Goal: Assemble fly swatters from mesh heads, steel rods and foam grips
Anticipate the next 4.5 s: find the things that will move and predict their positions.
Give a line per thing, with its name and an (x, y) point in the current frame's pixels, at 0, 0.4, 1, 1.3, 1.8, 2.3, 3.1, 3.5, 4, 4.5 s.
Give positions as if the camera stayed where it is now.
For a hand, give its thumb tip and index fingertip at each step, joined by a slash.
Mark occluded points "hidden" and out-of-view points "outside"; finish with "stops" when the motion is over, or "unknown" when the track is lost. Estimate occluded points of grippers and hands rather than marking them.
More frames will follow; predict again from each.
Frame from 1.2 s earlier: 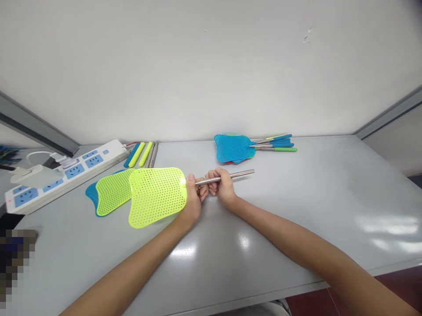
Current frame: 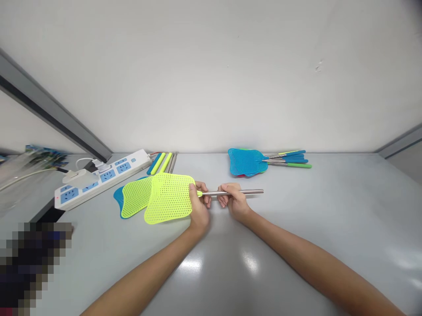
neon yellow mesh swatter head: (169, 197) (177, 197) (172, 209) (174, 203) (178, 199) (178, 198) (179, 198) (178, 198) (181, 183) (187, 181)
steel rod: (233, 192) (238, 191) (235, 191) (236, 191) (237, 188) (237, 187) (238, 186) (237, 186) (237, 187) (242, 185)
left hand: (193, 185)/(205, 193) (202, 183)/(214, 199) (202, 189)/(213, 205) (202, 186)/(214, 203) (204, 182)/(215, 199) (208, 180)/(214, 198) (213, 181)/(219, 201) (216, 183)/(220, 200) (199, 182)/(209, 194) (210, 181)/(213, 195)
right hand: (223, 187)/(227, 203) (226, 186)/(226, 204) (224, 187)/(225, 209) (225, 186)/(225, 207) (225, 183)/(226, 203) (225, 181)/(226, 200) (225, 180)/(226, 198) (225, 180)/(226, 198) (228, 177)/(228, 194) (232, 175)/(234, 191)

